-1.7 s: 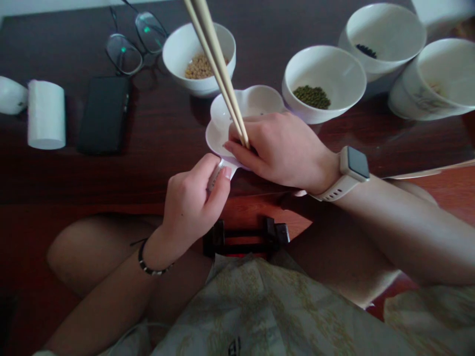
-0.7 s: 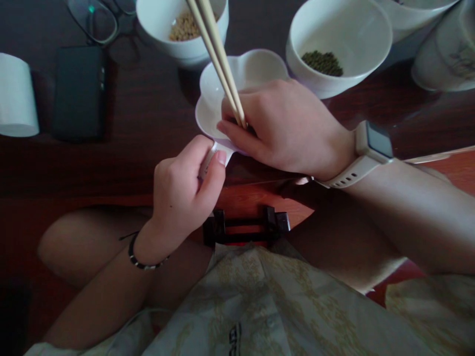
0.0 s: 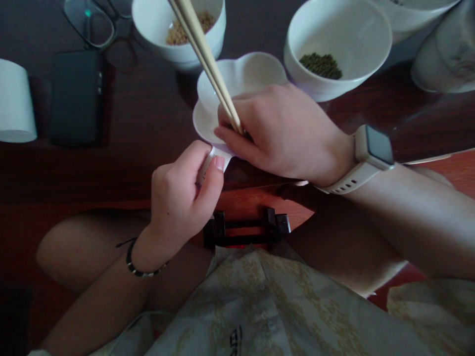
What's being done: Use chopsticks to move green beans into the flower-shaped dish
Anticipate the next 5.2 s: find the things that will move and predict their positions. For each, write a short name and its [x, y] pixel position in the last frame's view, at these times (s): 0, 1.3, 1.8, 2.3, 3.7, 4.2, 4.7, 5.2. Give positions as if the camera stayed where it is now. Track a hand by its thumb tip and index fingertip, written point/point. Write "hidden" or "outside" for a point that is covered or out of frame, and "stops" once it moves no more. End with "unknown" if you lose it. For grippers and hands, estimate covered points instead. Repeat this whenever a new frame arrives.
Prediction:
pair of wooden chopsticks: [213, 75] [200, 53] [199, 53] [201, 56] [198, 50] [205, 45] [201, 35] [201, 30]
right hand: [218, 128]/[224, 130] [214, 131]/[230, 140] stops

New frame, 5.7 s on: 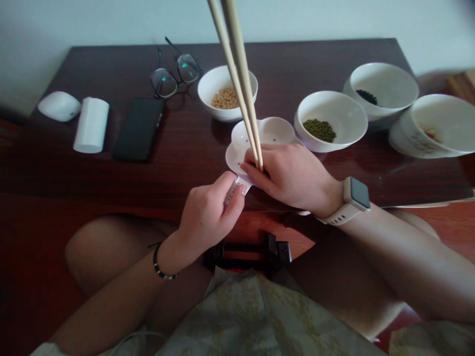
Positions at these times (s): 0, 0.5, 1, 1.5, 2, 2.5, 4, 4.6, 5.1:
pair of wooden chopsticks: [247, 104] [248, 103] [246, 109] [246, 109] [246, 108] [246, 101] [252, 126] [248, 124] [249, 124]

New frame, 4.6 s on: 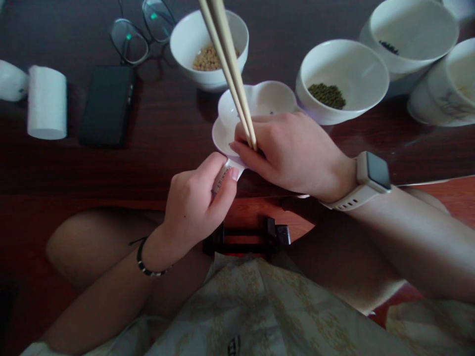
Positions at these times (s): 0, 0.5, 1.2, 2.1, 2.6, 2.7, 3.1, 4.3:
pair of wooden chopsticks: [236, 89] [237, 88] [243, 101] [241, 102] [241, 102] [241, 103] [242, 105] [246, 112]
right hand: [234, 144]/[243, 150] [237, 145]/[244, 150] [239, 145]/[233, 153] [238, 145]/[237, 150] [239, 144]/[236, 149] [239, 145]/[236, 149] [238, 144]/[236, 151] [235, 146]/[238, 145]

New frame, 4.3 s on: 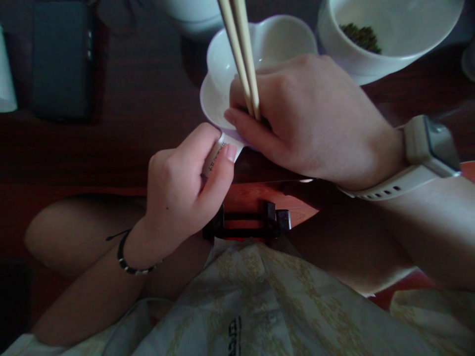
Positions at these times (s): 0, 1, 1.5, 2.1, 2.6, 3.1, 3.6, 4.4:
pair of wooden chopsticks: [244, 61] [217, 1] [209, 4] [209, 6] [207, 3] outside outside outside
right hand: [229, 114]/[234, 117] [228, 115]/[243, 130] [227, 115]/[243, 129] [227, 115]/[243, 129] [228, 115]/[244, 129] [229, 114]/[244, 129] [228, 115]/[243, 129] [228, 112]/[239, 125]

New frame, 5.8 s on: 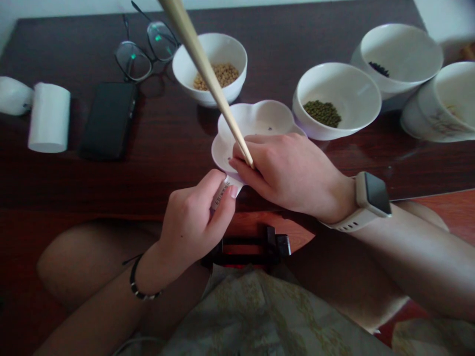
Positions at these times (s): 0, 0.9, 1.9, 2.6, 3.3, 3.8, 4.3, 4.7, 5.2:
pair of wooden chopsticks: [217, 94] [229, 115] [200, 89] [214, 111] [210, 110] [209, 109] [209, 108] [207, 105] [206, 99]

